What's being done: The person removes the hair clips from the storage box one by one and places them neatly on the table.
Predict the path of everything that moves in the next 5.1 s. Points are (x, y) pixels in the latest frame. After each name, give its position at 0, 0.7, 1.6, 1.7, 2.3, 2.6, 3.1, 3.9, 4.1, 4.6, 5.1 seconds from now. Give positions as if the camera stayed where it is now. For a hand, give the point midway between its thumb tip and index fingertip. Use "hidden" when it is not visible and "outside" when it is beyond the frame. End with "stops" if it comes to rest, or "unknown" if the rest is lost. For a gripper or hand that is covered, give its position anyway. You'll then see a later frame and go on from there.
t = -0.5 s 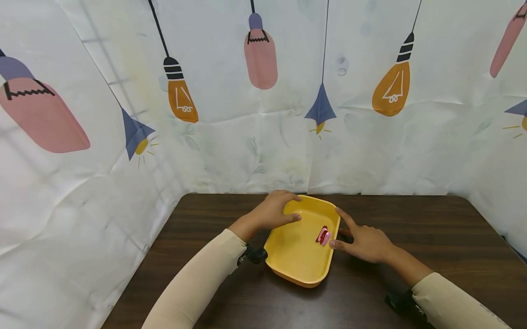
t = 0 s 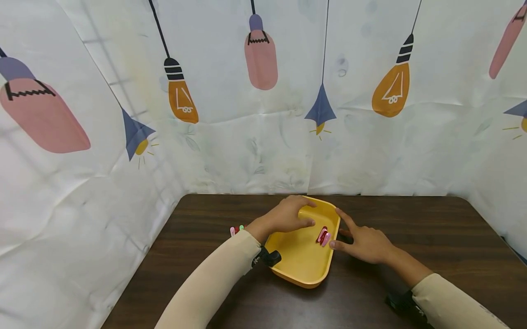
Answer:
pink hair clip: (326, 240) (326, 240) (326, 240) (326, 240) (326, 240) (326, 240) (326, 240) (323, 229) (318, 225) (313, 221) (304, 214)
left hand: (308, 216) (317, 229) (321, 241) (321, 242) (322, 245) (322, 246) (322, 245) (317, 234) (312, 230) (308, 225) (298, 217)

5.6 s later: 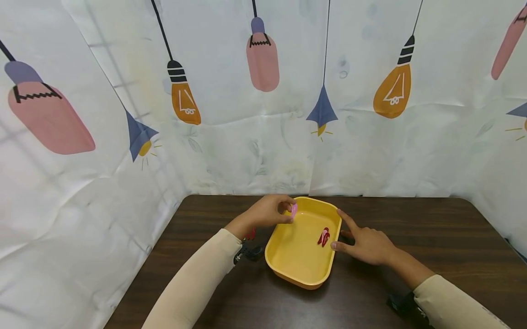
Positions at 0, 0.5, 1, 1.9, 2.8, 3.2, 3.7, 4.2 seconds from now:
pink hair clip: (294, 211) (285, 213) (275, 216) (259, 223) (242, 228) (238, 231) (232, 233) (230, 234)
left hand: (287, 213) (278, 216) (268, 219) (251, 226) (235, 231) (229, 233) (223, 236) (222, 238)

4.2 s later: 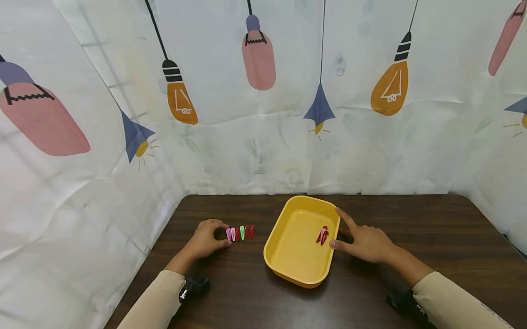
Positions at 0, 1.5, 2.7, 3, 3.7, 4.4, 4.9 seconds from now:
left hand: (220, 238) (240, 217) (271, 208) (279, 208) (298, 210) (312, 219) (317, 226)

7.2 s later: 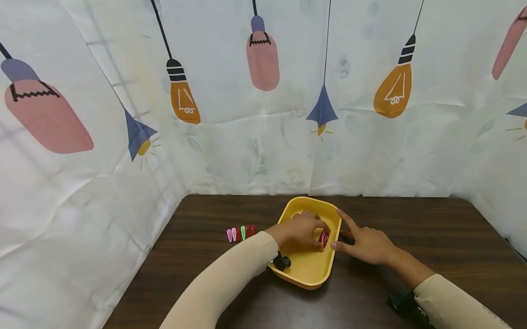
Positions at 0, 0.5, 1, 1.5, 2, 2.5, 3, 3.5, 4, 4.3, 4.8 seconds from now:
red hair clip: (325, 239) (326, 239) (326, 238) (326, 239) (326, 239) (326, 233) (319, 225) (310, 218) (293, 211) (282, 212) (271, 213)
left hand: (321, 244) (322, 245) (322, 244) (323, 246) (322, 245) (322, 239) (314, 229) (304, 221) (287, 214) (276, 214) (264, 215)

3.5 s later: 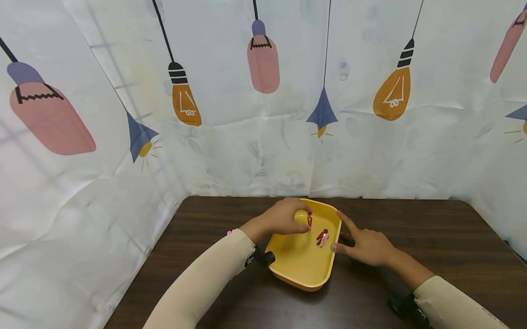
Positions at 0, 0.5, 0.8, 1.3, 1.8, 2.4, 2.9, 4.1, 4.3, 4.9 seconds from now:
red hair clip: (310, 219) (293, 213) (282, 213) (271, 214) (258, 219) (244, 225) (236, 229) (225, 237) stops
left hand: (304, 223) (287, 216) (276, 216) (264, 217) (250, 221) (236, 226) (227, 231) (216, 240) (216, 240) (219, 234)

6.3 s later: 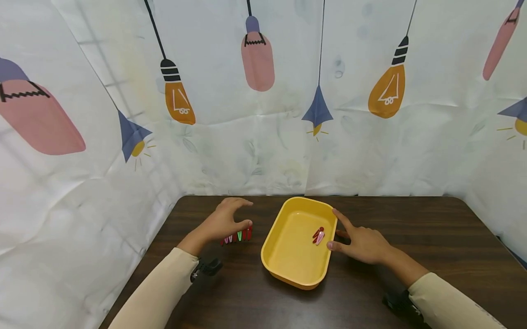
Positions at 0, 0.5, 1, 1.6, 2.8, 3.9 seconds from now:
left hand: (244, 215) (258, 211) (272, 212) (289, 213) (311, 225) (313, 241)

